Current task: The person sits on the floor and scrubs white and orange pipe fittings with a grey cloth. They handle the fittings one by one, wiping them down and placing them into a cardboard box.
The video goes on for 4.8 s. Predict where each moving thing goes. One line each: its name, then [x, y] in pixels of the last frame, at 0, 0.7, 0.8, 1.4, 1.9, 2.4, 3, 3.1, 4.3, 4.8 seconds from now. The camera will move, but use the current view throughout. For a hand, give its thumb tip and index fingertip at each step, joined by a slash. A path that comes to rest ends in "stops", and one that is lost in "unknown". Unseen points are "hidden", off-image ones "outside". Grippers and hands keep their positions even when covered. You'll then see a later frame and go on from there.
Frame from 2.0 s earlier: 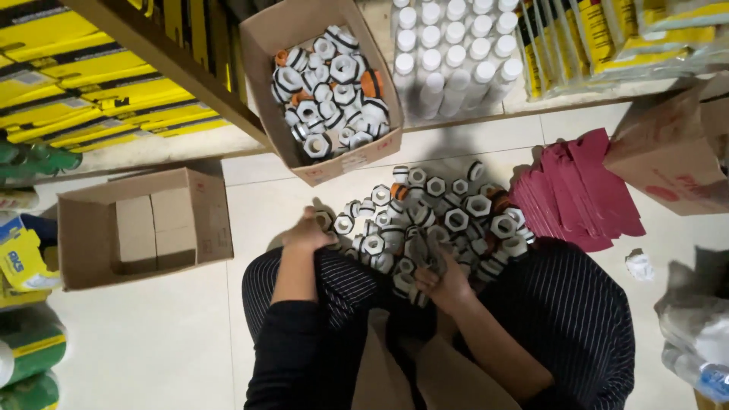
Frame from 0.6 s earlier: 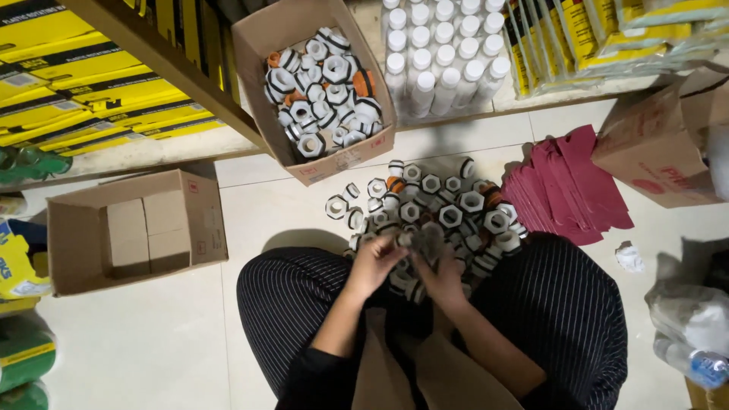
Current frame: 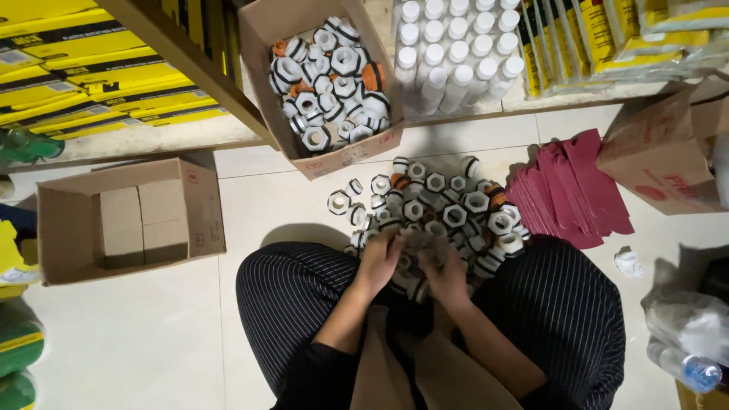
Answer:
grey cloth: [426, 246] [437, 242] [434, 244] [406, 264] [410, 265] [443, 248] [440, 240] [440, 241] [427, 255] [426, 260]
white pipe fitting: [408, 239] [414, 242] [413, 242] [411, 245] [403, 250] [373, 131] hidden hidden hidden hidden
white pipe fitting: hidden hidden hidden hidden hidden hidden [377, 221] [378, 222] [406, 241] [416, 247]
left hand: [405, 230]/[407, 231] [415, 242]/[411, 235] [406, 237]/[405, 228] [396, 231]/[402, 231] [399, 236]/[413, 245] [376, 153]/[329, 120] [386, 241]/[393, 233] [388, 240]/[395, 231] [409, 227]/[403, 222] [412, 235]/[424, 235]
right hand: [418, 245]/[429, 250] [436, 232]/[447, 230] [419, 244]/[436, 239] [411, 272]/[414, 266] [409, 277]/[417, 251] [449, 240]/[441, 247] [440, 231]/[438, 235] [443, 225]/[443, 230] [418, 257]/[423, 240] [422, 251]/[434, 246]

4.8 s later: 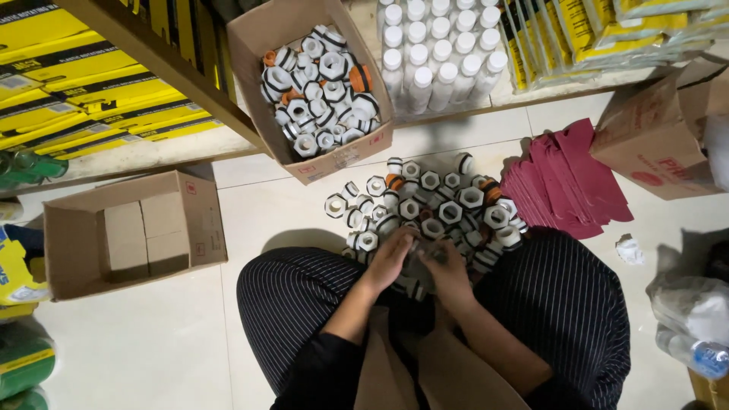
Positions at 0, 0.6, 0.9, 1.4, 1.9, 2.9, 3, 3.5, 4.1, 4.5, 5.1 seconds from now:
grey cloth: [424, 257] [431, 251] [442, 245] [429, 247] [443, 243] [436, 245] [434, 241] [431, 243] [435, 264] [436, 258] [435, 244]
white pipe fitting: [412, 245] [412, 229] [424, 240] [412, 233] [414, 227] hidden hidden hidden hidden hidden hidden
white pipe fitting: hidden hidden hidden hidden hidden [364, 223] [372, 226] [415, 242] [426, 244] [417, 235] [418, 244]
left hand: [407, 232]/[420, 232] [411, 230]/[415, 223] [432, 248]/[433, 250] [412, 239]/[422, 235] [414, 229]/[414, 235] [371, 227]/[364, 229] [384, 224]/[378, 222] [414, 250]/[419, 248] [427, 252]/[426, 247] [427, 244]/[418, 240] [431, 254]/[417, 254]
right hand: [419, 248]/[431, 244] [427, 243]/[429, 231] [438, 225]/[456, 225] [431, 249]/[420, 233] [434, 226]/[440, 219] [428, 218]/[454, 224] [435, 229]/[445, 223] [437, 235]/[436, 240] [440, 234]/[428, 245] [441, 245]/[433, 254] [432, 223]/[457, 221]

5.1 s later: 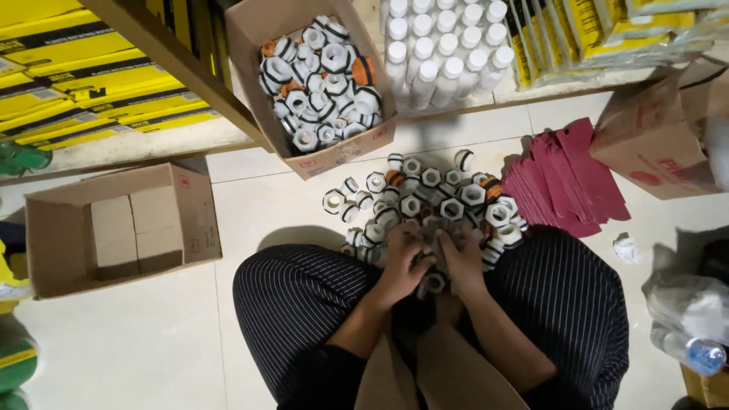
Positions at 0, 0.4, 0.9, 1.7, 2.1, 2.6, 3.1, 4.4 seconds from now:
grey cloth: [441, 241] [427, 252] [450, 243] [451, 240] [433, 247] [444, 244] [423, 262] [444, 251]
white pipe fitting: [425, 241] [393, 200] hidden hidden hidden hidden hidden hidden
white pipe fitting: hidden hidden [369, 187] [375, 204] [407, 239] [422, 251] [410, 257] [423, 245]
left hand: [439, 252]/[425, 251] [396, 209]/[394, 199] [393, 187]/[378, 194] [399, 205]/[393, 193] [407, 246]/[415, 242] [417, 239]/[436, 239] [399, 236]/[420, 241] [431, 245]/[442, 232]
right hand: [439, 221]/[463, 219] [414, 238]/[430, 234] [453, 210]/[457, 221] [462, 213]/[464, 226] [425, 241]/[437, 225] [438, 231]/[456, 223] [414, 264]/[423, 252] [437, 247]/[448, 236]

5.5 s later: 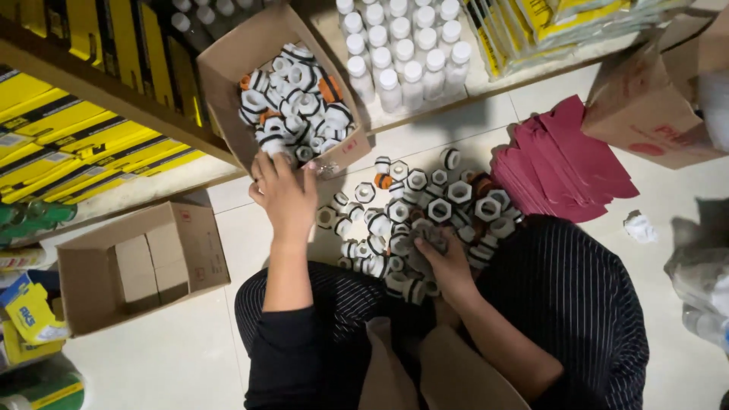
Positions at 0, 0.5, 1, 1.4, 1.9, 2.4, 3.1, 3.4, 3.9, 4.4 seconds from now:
grey cloth: [428, 244] [424, 247] [423, 245] [423, 247] [429, 247] [416, 263] [435, 263] [431, 266] [428, 248] [421, 259]
white pipe fitting: [275, 149] [287, 167] stops
white pipe fitting: [353, 212] [353, 212] [353, 212] [353, 212] [377, 231] [402, 252] [412, 265] [407, 251] [406, 252] [401, 245]
left hand: [314, 167]/[281, 155] [302, 188]/[294, 181] [322, 190]/[292, 159] [371, 240]/[357, 223] [381, 236]/[380, 228] [408, 261]/[413, 255] [423, 271]/[413, 275] [414, 258]/[402, 267] [406, 250]/[411, 260] [380, 243]/[389, 247]
right hand: [404, 227]/[434, 224] [405, 232]/[434, 229] [413, 236]/[439, 233] [408, 231]/[431, 228] [422, 231]/[450, 227] [404, 260]/[413, 250] [433, 238]/[450, 237] [431, 244]/[422, 266] [417, 250]/[434, 238] [416, 252]/[419, 239]

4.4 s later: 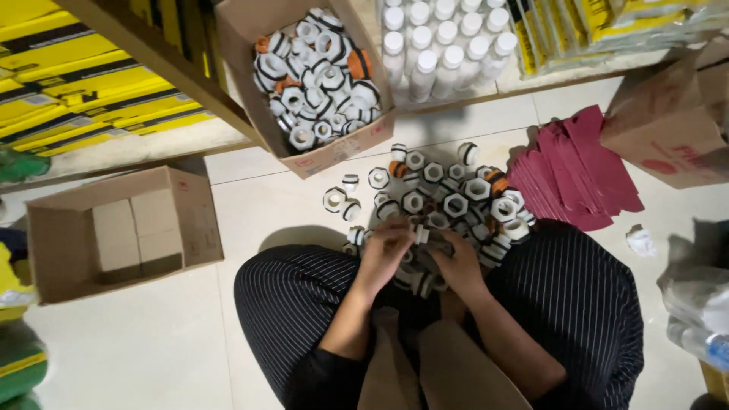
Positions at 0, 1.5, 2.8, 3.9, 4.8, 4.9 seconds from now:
grey cloth: [433, 251] [452, 247] [431, 259] [436, 268] [437, 292] [434, 291]
white pipe fitting: hidden [361, 198] [413, 243] [426, 243] [419, 270] [419, 270]
left hand: [400, 230]/[407, 235] [358, 208]/[361, 207] [438, 262]/[423, 262] [431, 252]/[424, 245] [430, 285]/[423, 280] [428, 283]/[422, 279]
right hand: [429, 243]/[431, 230] [441, 224]/[449, 224] [431, 240]/[430, 239] [428, 224]/[428, 229] [426, 263]/[416, 261] [428, 263]/[417, 267]

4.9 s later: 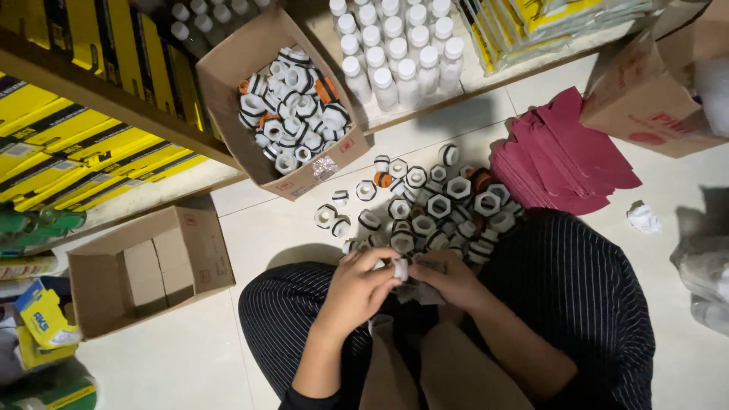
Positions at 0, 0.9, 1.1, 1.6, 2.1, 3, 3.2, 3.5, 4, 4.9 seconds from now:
grey cloth: [421, 289] [439, 239] [420, 240] [400, 253] [425, 266] [419, 256] [420, 265] [425, 272] [427, 263] [425, 253]
small white pipe fitting: [339, 198] [344, 194] [345, 203] [393, 255] [415, 270] [416, 269] [419, 277] [419, 282] [423, 273] [414, 262]
left hand: [401, 280]/[395, 277] [340, 216]/[336, 191] [348, 211]/[339, 200] [402, 268]/[410, 258] [420, 272]/[430, 262] [427, 266]/[405, 281] [415, 275]/[430, 275] [432, 273]/[423, 293] [433, 264]/[407, 283] [407, 235]/[415, 274]
right hand: [411, 263]/[405, 268] [452, 224]/[440, 227] [420, 229]/[421, 221] [398, 252]/[392, 236] [442, 240]/[431, 257] [426, 229]/[430, 257] [418, 236]/[431, 262] [424, 244]/[435, 273] [421, 230]/[431, 254] [409, 253]/[426, 240]

